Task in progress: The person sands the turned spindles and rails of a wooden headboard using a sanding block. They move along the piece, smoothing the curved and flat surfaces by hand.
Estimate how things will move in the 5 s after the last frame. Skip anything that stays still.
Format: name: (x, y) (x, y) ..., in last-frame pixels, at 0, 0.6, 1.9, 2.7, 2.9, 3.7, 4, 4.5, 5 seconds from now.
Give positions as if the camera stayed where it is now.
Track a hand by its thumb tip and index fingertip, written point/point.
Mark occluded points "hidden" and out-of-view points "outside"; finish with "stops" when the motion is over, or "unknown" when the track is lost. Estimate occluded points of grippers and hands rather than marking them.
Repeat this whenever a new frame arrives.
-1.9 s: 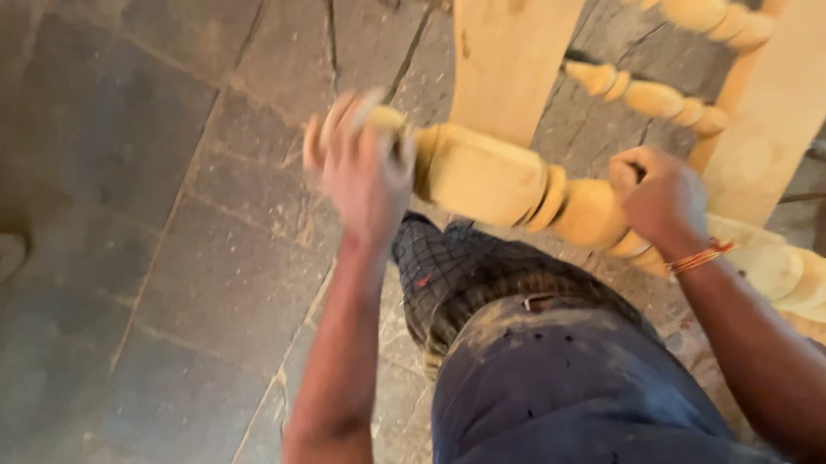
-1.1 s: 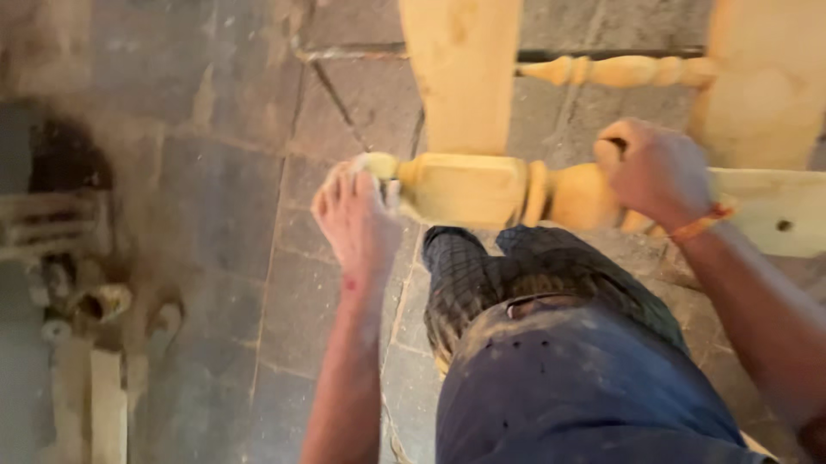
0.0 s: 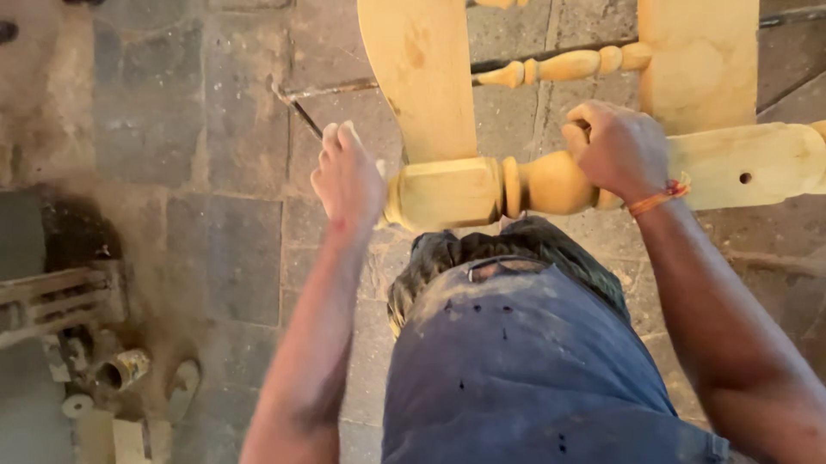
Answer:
dark sandpaper piece: hidden (373, 177) hidden hidden hidden (359, 188) (346, 209) (350, 196) (337, 196)
left hand: (372, 163)/(350, 136) (389, 169)/(375, 166) (386, 155)/(373, 159) (401, 226)/(392, 176) (409, 228)/(405, 196) (368, 177)/(369, 171) (343, 204)/(333, 187) (297, 203)/(326, 169) (301, 197)/(314, 181)
right hand: (559, 129)/(566, 122) (584, 114)/(589, 106) (528, 138)/(521, 131) (530, 138)/(525, 130) (532, 146)/(528, 137) (518, 125)/(519, 121) (498, 109)/(498, 106) (473, 100)/(469, 97) (462, 101)/(458, 97)

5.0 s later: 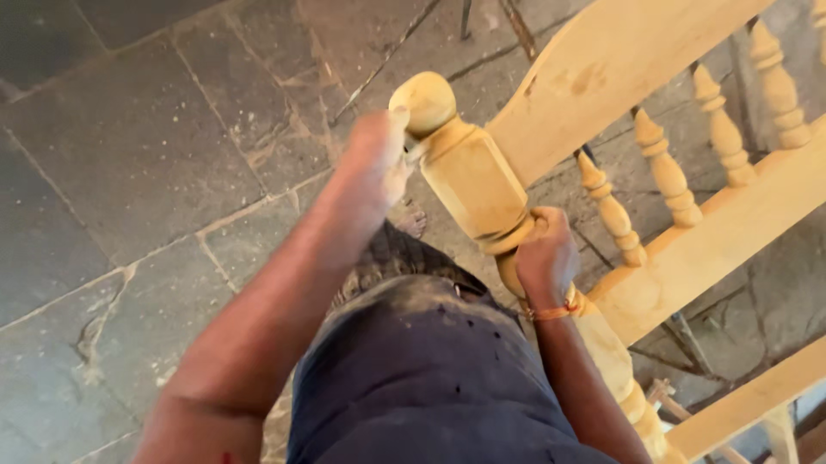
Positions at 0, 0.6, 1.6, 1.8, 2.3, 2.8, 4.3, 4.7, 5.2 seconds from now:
dark sandpaper piece: (412, 144) hidden (401, 163) (396, 157) (398, 170) (403, 169) (533, 123) (493, 155) (500, 145)
left hand: (400, 111)/(410, 111) (347, 228)/(330, 191) (386, 118)/(416, 117) (373, 103)/(422, 102) (383, 123)/(407, 130) (399, 178)/(409, 172) (446, 133)/(425, 134) (430, 137)/(414, 138) (425, 135)/(410, 136)
right hand: (542, 220)/(539, 212) (542, 216)/(538, 208) (533, 219)/(524, 212) (533, 223)/(526, 216) (532, 221)/(525, 213) (534, 223)/(529, 215) (504, 168)/(533, 121) (491, 183)/(511, 142) (488, 181)/(501, 134)

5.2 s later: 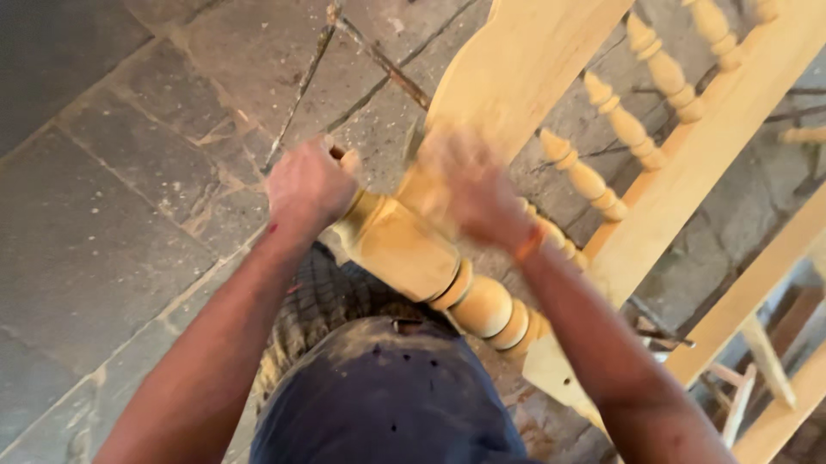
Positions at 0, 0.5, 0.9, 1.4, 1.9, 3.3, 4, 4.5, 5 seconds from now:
dark sandpaper piece: (429, 144) (442, 154) (439, 166) (479, 206) (510, 100) (529, 89) (372, 143) (279, 242) (329, 232)
left hand: (345, 154)/(331, 156) (358, 130)/(342, 132) (357, 123)/(340, 122) (348, 127)/(332, 125) (344, 130)/(329, 131) outside outside outside (409, 74)/(441, 85)
right hand: (426, 188)/(426, 131) (423, 226)/(438, 166) (429, 236)/(442, 168) (458, 234)/(467, 172) (463, 169)/(496, 117) (459, 79)/(526, 90) (335, 107)/(375, 143) (282, 197)/(299, 232) (326, 193)/(343, 226)

